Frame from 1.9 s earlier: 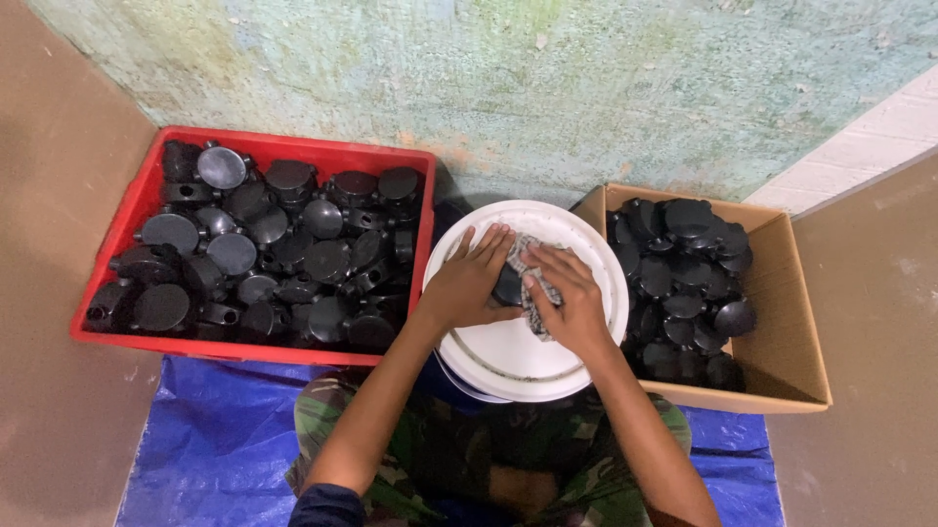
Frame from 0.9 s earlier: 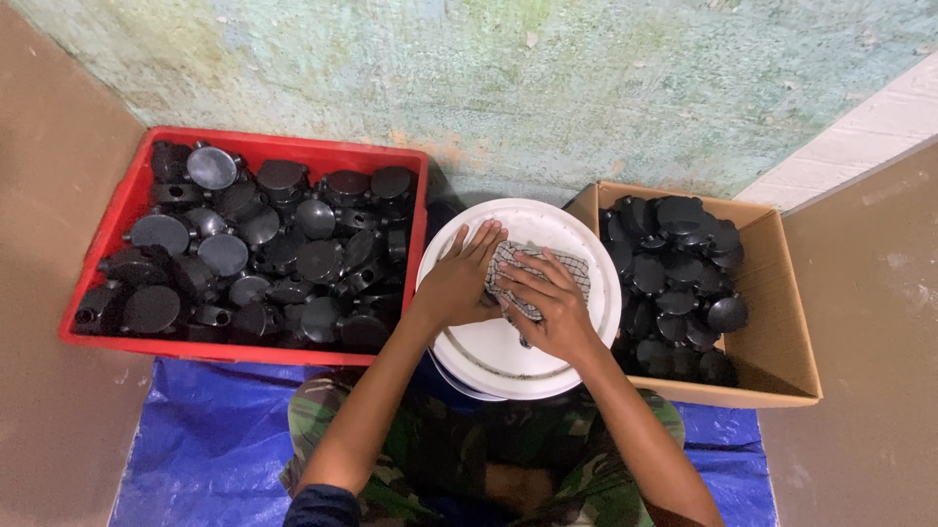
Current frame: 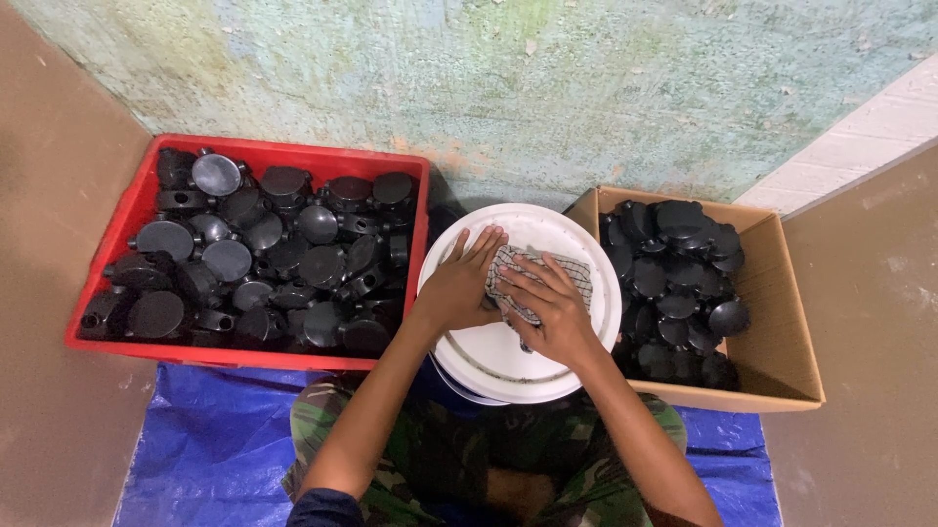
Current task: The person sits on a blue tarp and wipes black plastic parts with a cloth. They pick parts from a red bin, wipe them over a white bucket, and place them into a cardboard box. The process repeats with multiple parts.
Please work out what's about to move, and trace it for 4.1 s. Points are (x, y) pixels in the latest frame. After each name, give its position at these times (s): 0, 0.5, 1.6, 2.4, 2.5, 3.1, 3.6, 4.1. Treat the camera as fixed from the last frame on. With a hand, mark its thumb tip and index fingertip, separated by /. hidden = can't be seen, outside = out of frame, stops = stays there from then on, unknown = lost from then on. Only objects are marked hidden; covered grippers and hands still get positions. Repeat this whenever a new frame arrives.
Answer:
right hand: (503, 306)/(495, 288) (503, 305)/(495, 288) (522, 277)/(520, 262) (512, 288)/(510, 263) (516, 282)/(514, 260) (503, 305)/(497, 286) (504, 308)/(495, 286) (506, 300)/(499, 278)

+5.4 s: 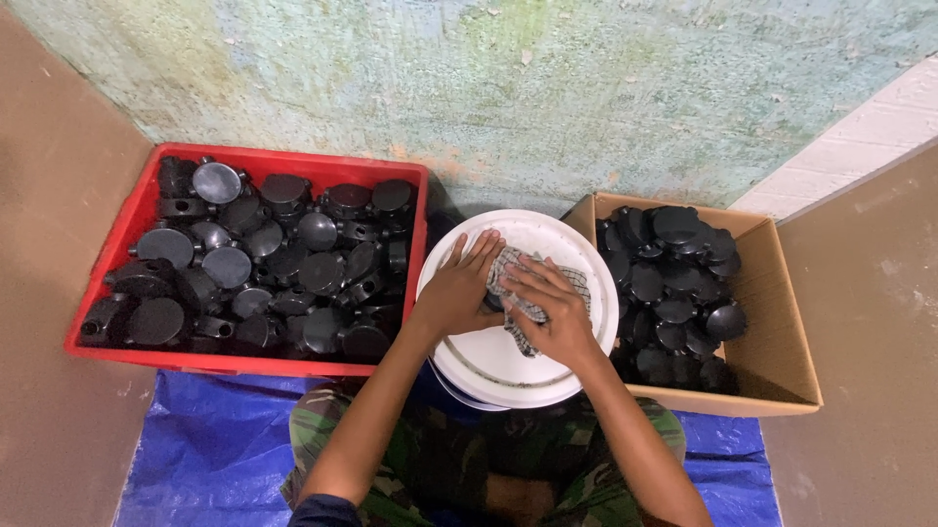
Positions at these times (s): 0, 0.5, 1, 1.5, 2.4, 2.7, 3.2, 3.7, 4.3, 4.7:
right hand: (504, 302)/(499, 282) (513, 289)/(510, 270) (520, 282)/(518, 268) (520, 281)/(516, 266) (521, 280)/(517, 266) (504, 302)/(497, 288) (507, 292)/(504, 274) (520, 282)/(516, 268) (506, 297)/(503, 283) (512, 289)/(510, 279)

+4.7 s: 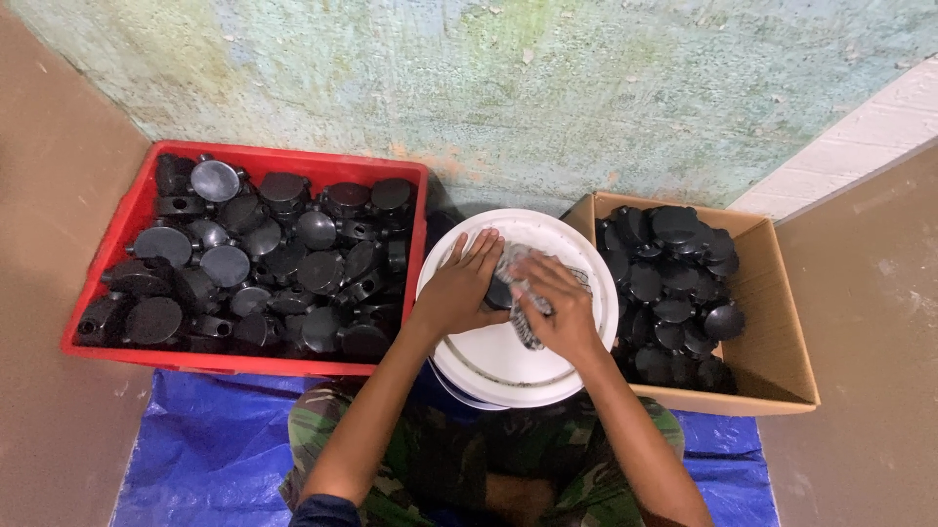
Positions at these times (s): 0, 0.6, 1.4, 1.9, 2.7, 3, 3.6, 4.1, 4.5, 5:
right hand: (513, 289)/(511, 278) (505, 305)/(498, 287) (507, 299)/(501, 280) (504, 300)/(497, 282) (509, 293)/(505, 277) (520, 282)/(516, 268) (505, 298)/(501, 285) (504, 306)/(497, 291) stops

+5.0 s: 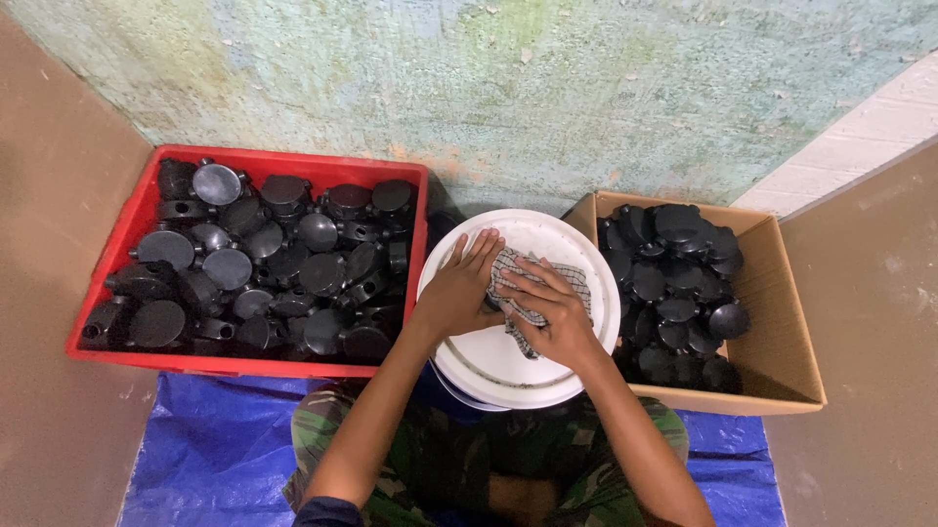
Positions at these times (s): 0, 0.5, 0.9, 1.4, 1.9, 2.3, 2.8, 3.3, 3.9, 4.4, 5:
right hand: (505, 306)/(497, 293) (506, 303)/(499, 286) (505, 308)/(495, 290) (509, 298)/(501, 279) (517, 286)/(513, 268) (513, 291)/(508, 271) (518, 284)/(515, 265) (522, 283)/(518, 268) (504, 309)/(495, 290) (505, 303)/(497, 286) (515, 284)/(511, 266)

